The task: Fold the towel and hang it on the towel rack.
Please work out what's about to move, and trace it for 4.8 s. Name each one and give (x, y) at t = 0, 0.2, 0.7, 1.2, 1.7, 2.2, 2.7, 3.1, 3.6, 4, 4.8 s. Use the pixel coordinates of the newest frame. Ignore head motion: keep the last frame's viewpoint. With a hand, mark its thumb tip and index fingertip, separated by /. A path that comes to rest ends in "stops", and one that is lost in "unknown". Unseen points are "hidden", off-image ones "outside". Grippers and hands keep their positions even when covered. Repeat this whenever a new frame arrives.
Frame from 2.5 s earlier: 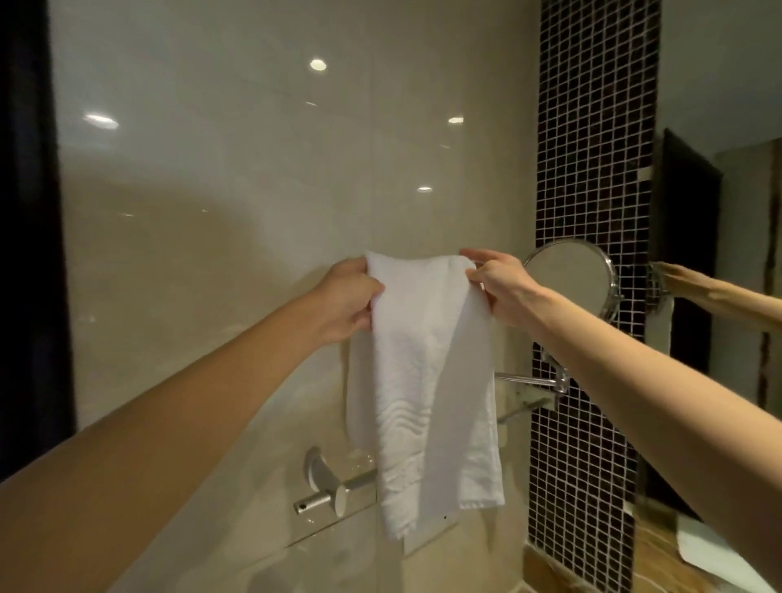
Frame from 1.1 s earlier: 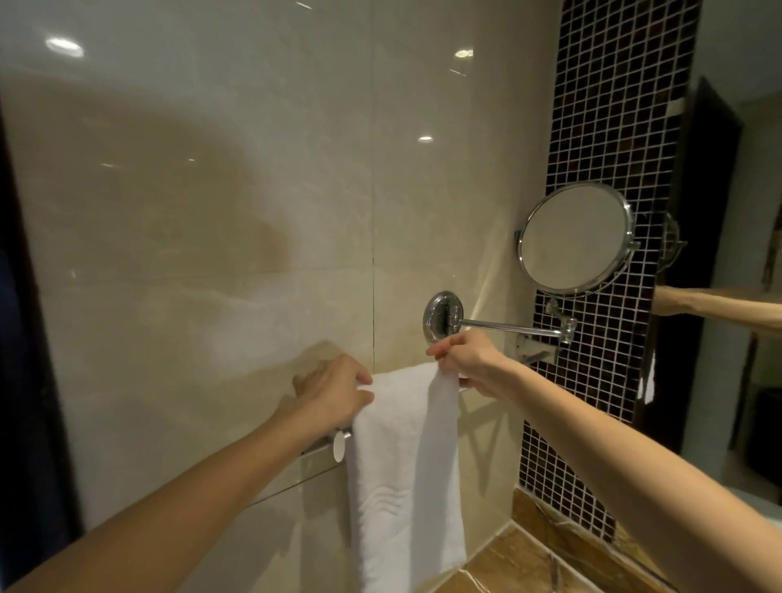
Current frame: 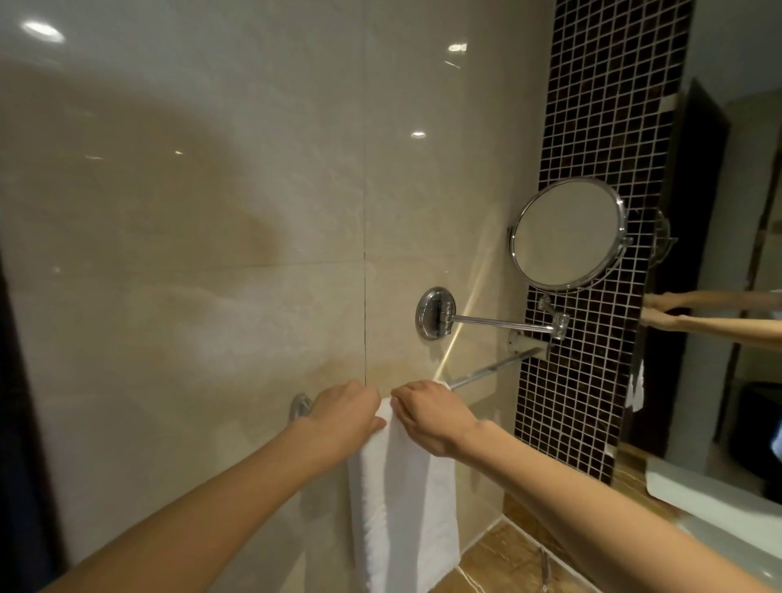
white hand towel: (407, 495) (404, 497) (404, 496) (402, 497) (404, 502) (406, 484) (398, 484) (401, 484) (400, 481) (400, 486) (396, 491)
left hand: (382, 411)/(365, 406) (381, 408)/(362, 411) (382, 420)/(361, 420) (381, 417)/(363, 416) (380, 417)/(373, 413) (405, 535)/(401, 495) (401, 575)/(368, 557) (393, 571)/(367, 567) (387, 592)/(372, 591) outside outside
right hand: (394, 396)/(408, 411) (394, 393)/(403, 408) (402, 394)/(416, 411) (401, 397)/(415, 412) (400, 402)/(408, 417) (377, 404)/(375, 399) (377, 401)/(377, 405) (379, 400)/(382, 406) (373, 403)/(368, 403) (373, 404)/(366, 403) (377, 407)/(372, 401)

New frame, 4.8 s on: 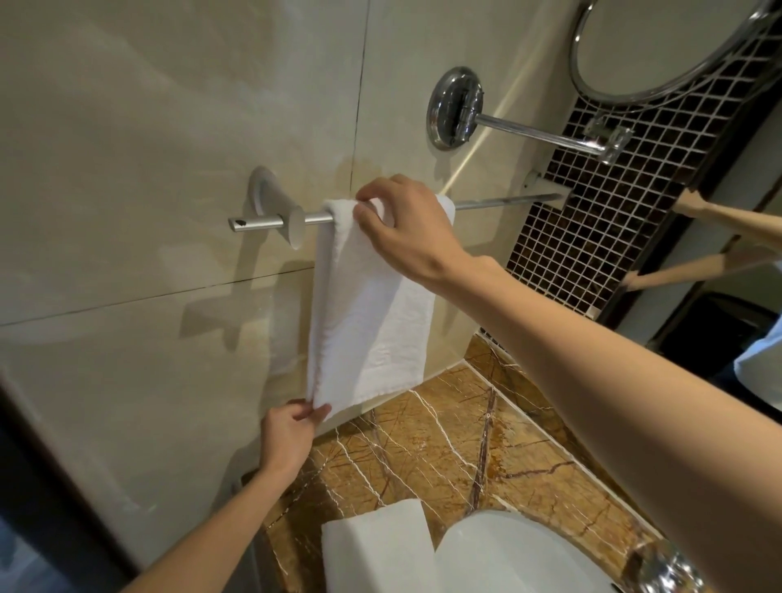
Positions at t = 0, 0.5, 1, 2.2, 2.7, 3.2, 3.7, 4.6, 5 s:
white hand towel: (371, 308) (367, 309) (369, 307) (370, 304) (392, 299) (430, 289) (470, 279) (502, 270) (506, 269)
left hand: (332, 406)/(328, 409) (325, 405)/(320, 410) (326, 409)/(318, 401) (324, 405)/(317, 402) (346, 392)/(338, 389) (384, 386)/(379, 386) (421, 368)/(416, 366) (459, 351)/(453, 350) (462, 349)/(457, 348)
right hand: (363, 200)/(358, 197) (356, 201)/(351, 201) (360, 205)/(354, 192) (372, 206)/(373, 213) (397, 204)/(387, 192) (440, 206)/(428, 195) (487, 203)/(474, 189) (522, 200)/(513, 191) (526, 198)/(513, 190)

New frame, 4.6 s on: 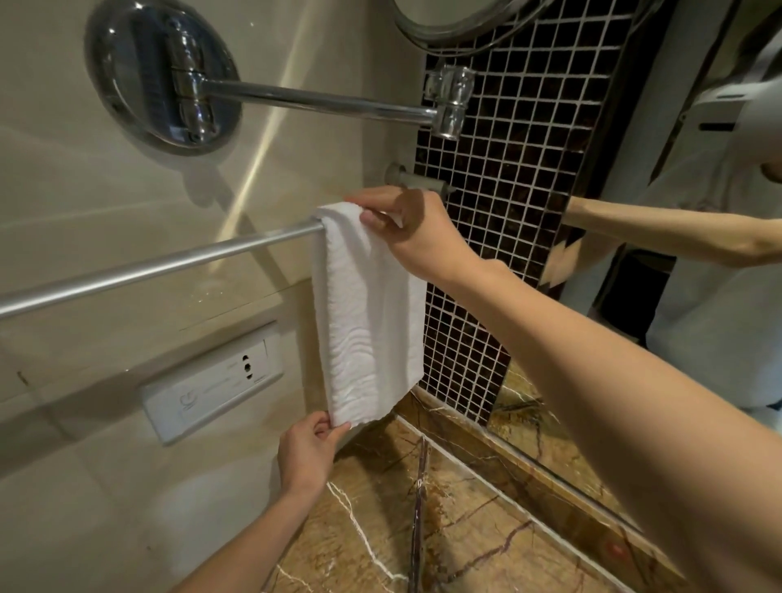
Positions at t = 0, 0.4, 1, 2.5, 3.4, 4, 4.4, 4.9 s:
left hand: (353, 423)/(343, 426) (358, 419)/(349, 421) (357, 418)/(349, 416) (234, 567)/(213, 528) outside outside outside outside
right hand: (365, 212)/(352, 199) (373, 208)/(354, 199) (375, 207)/(357, 198) (335, 468)/(356, 406) outside outside outside outside

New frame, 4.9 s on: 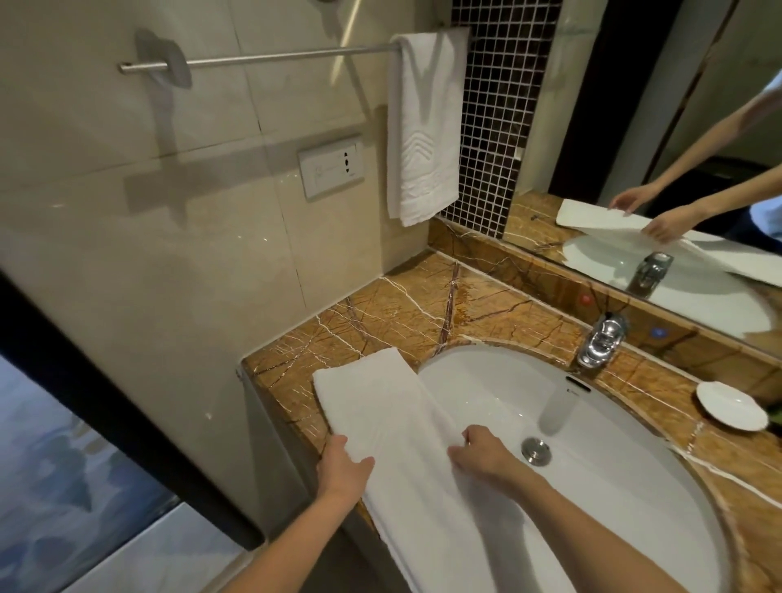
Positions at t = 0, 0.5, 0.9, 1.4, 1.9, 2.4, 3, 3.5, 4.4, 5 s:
white hand towel: (428, 489) (448, 460) (437, 387) (404, 267) (400, 252) (385, 199) (406, 223) (383, 206) (327, 51) outside
left hand: (371, 459)/(345, 438) (400, 435)/(394, 415) (380, 331)/(328, 283) (344, 171)/(294, 91) (285, 71)/outside (266, 21)/outside outside outside outside outside
right hand: (453, 450)/(460, 450) (444, 376)/(445, 389) (447, 276)/(460, 281) (441, 151)/(443, 126) (461, 60)/(452, 65) (467, 16)/(453, 10) outside outside outside outside

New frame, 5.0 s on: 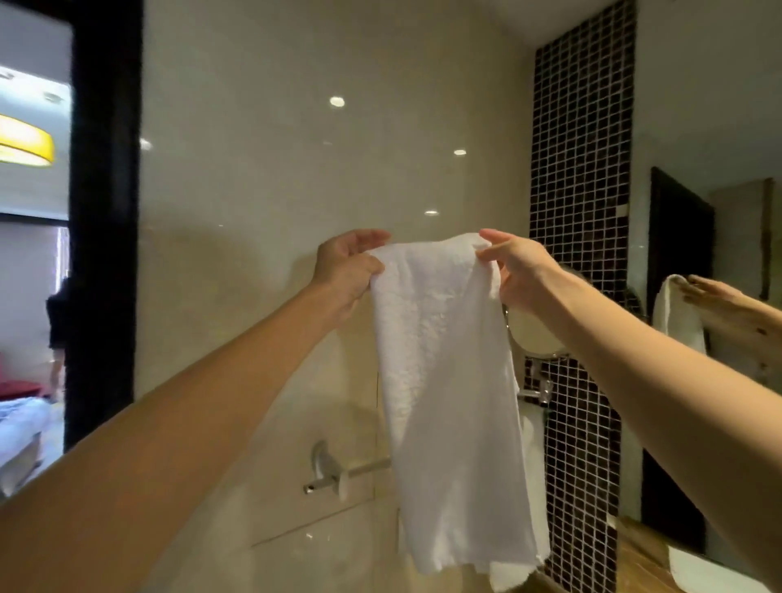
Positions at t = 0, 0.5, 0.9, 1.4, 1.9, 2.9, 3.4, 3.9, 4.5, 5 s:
white hand towel: (452, 403) (410, 411) (393, 469) (400, 516) (407, 535) (394, 539) (393, 542) (413, 555) (401, 544) (401, 533)
left hand: (378, 273)/(388, 237) (357, 299)/(390, 264) (346, 372)/(373, 341) (364, 431)/(372, 406) (379, 468)/(373, 444) (387, 451)/(375, 447) (387, 448)/(375, 446) (389, 477)/(384, 471) outside/(355, 576) outside
right hand: (475, 263)/(471, 237) (439, 297)/(434, 275) (422, 360)/(409, 348) (427, 418)/(417, 403) (433, 431)/(424, 422) (391, 439)/(392, 450) (390, 438)/(395, 450) (402, 452)/(404, 466) (389, 442)/(391, 453) (380, 431)/(396, 454)

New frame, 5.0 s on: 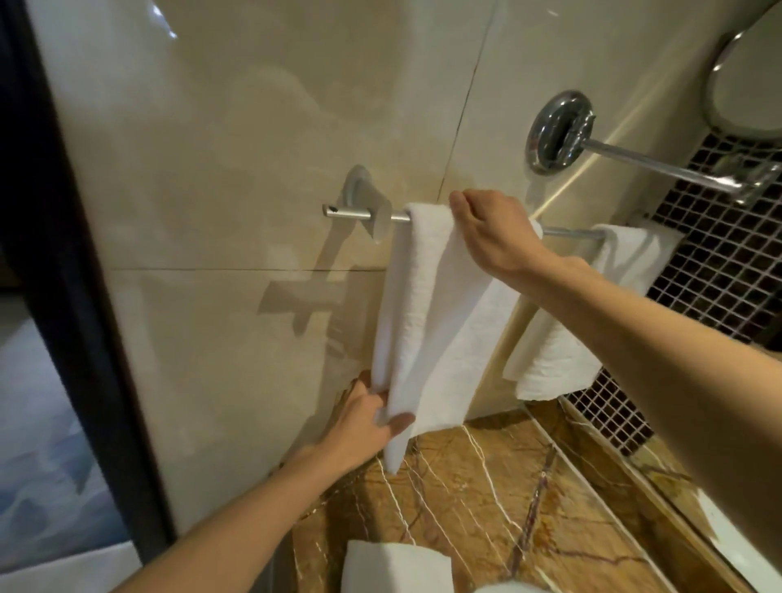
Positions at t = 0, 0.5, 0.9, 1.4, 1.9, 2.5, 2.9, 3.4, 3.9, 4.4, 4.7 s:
left hand: (412, 414)/(398, 395) (408, 424)/(390, 418) (404, 446)/(389, 431) (396, 458)/(389, 445) (409, 470)/(394, 456) (397, 477)/(388, 453) (413, 458)/(374, 406) (400, 450)/(385, 436) (398, 456)/(391, 451) (387, 445)/(390, 440) (392, 441)/(395, 435)
right hand: (452, 188)/(466, 226) (453, 210)/(450, 205) (448, 198)/(449, 221) (454, 203)/(446, 210) (451, 203)/(442, 209) (445, 199)/(438, 212) (443, 199)/(439, 216) (439, 195)/(437, 204) (443, 194)/(444, 211) stops

